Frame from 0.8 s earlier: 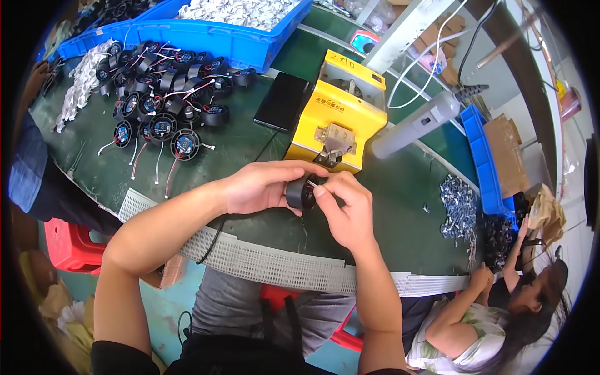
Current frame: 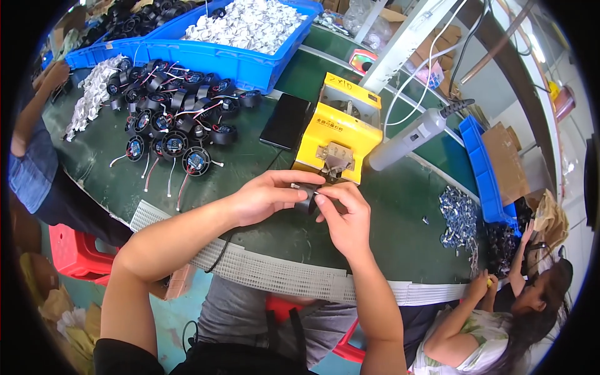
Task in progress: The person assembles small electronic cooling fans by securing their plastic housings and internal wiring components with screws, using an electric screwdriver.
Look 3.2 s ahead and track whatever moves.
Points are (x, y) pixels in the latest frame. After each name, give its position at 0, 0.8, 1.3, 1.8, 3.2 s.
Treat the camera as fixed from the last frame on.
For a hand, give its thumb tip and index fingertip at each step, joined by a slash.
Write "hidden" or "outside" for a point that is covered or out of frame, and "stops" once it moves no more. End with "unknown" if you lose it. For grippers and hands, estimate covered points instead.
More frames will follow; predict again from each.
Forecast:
black round fan with wires: (307, 197) (302, 183) (305, 185) (314, 197) (310, 204)
grey electric screwdriver: (409, 139) (409, 139) (409, 139) (409, 139) (424, 130)
left hand: (302, 195)/(319, 181) (293, 169)/(310, 160) (292, 171)/(311, 161) (299, 192)/(323, 167) (312, 203)/(324, 191)
right hand: (316, 201)/(320, 189) (335, 195)/(340, 186) (326, 204)/(331, 183) (321, 200)/(322, 188) (377, 123)/(412, 111)

